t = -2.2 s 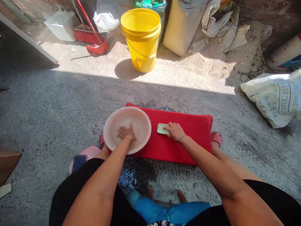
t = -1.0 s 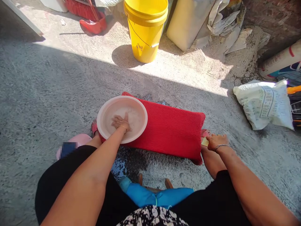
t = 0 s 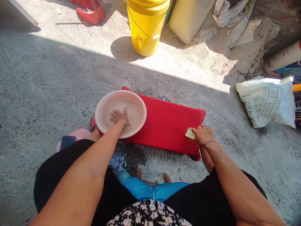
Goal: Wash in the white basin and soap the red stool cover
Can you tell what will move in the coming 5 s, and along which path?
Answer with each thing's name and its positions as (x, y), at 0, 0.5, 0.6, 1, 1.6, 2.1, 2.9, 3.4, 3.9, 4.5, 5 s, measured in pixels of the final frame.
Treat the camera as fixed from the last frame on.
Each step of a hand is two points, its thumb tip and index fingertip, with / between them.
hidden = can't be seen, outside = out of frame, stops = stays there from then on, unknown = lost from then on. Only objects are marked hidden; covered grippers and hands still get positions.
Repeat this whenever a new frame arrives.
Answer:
pale green scrub brush: (191, 134) (171, 133) (181, 135) (174, 134) (202, 144) (156, 144) (154, 126) (197, 133) (154, 111) (200, 120) (153, 98)
right hand: (194, 138)/(193, 133) (176, 137)/(173, 133) (186, 138)/(184, 134) (178, 139)/(178, 135) (204, 146)/(203, 143) (161, 148)/(160, 145) (157, 133)/(157, 127) (200, 137)/(198, 133) (156, 117)/(156, 111) (201, 120)/(199, 119) (156, 104)/(156, 99)

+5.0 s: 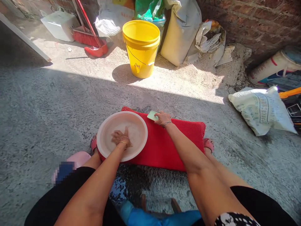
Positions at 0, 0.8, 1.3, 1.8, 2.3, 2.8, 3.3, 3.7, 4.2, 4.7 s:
pale green scrub brush: (153, 116) (156, 136) (169, 142) (184, 149) (199, 157) (153, 155) (175, 160) (144, 164) (205, 163) (154, 150)
left hand: (131, 145)/(125, 128) (133, 148)/(130, 135) (128, 160)/(132, 153) unknown
right hand: (156, 122)/(156, 116) (159, 141)/(157, 136) unknown

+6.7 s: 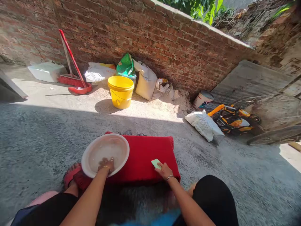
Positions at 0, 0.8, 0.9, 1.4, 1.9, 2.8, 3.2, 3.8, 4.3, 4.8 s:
pale green scrub brush: (157, 164) (180, 152) (174, 149) (145, 146) (160, 139) (172, 141) (136, 143) (178, 146) (171, 147) (160, 139)
right hand: (155, 169)/(157, 163) (179, 155)/(180, 152) (174, 153)/(174, 149) (148, 151)/(145, 145) (162, 144)/(162, 140) (172, 144)/(173, 142) (139, 148)/(138, 143) (180, 149)/(179, 146) (175, 150)/(172, 147) (163, 143)/(161, 139)

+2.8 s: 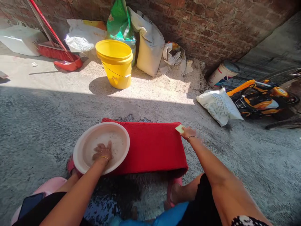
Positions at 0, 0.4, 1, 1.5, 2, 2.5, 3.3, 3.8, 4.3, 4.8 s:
pale green scrub brush: (181, 129) (138, 132) (187, 135) (179, 136) (167, 127) (191, 134) (195, 142) (165, 144) (185, 144) (169, 150)
right hand: (181, 134)/(181, 130) (141, 138)/(140, 132) (190, 139)/(188, 135) (184, 140)/(180, 135) (170, 132)/(168, 127) (192, 137)/(191, 133) (198, 144)/(194, 140) (170, 147)/(165, 142) (190, 148)/(185, 142) (174, 155)/(171, 147)

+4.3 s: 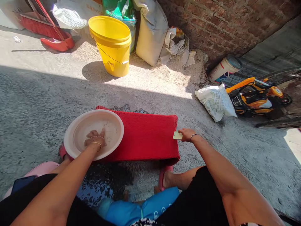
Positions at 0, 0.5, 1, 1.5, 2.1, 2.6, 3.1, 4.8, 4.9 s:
pale green scrub brush: (178, 136) (163, 141) (182, 139) (177, 145) (165, 157) (166, 158) (182, 160) hidden (184, 131)
right hand: (183, 140)/(179, 134) (167, 146)/(165, 138) (185, 143)/(183, 139) (181, 149)/(178, 146) (170, 160)/(167, 156) (171, 162)/(167, 157) (184, 158)/(183, 160) unknown

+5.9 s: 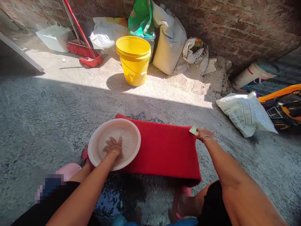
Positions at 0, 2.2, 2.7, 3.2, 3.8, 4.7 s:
pale green scrub brush: (194, 131) (138, 169) (151, 174) (180, 173) (157, 176) (204, 165)
left hand: (122, 157)/(120, 137) (124, 177)/(127, 168) unknown
right hand: (197, 135)/(195, 132) (143, 178)/(141, 169) (155, 185)/(154, 175) (186, 181)/(182, 172) (162, 185)/(158, 173) (211, 174)/(205, 163)

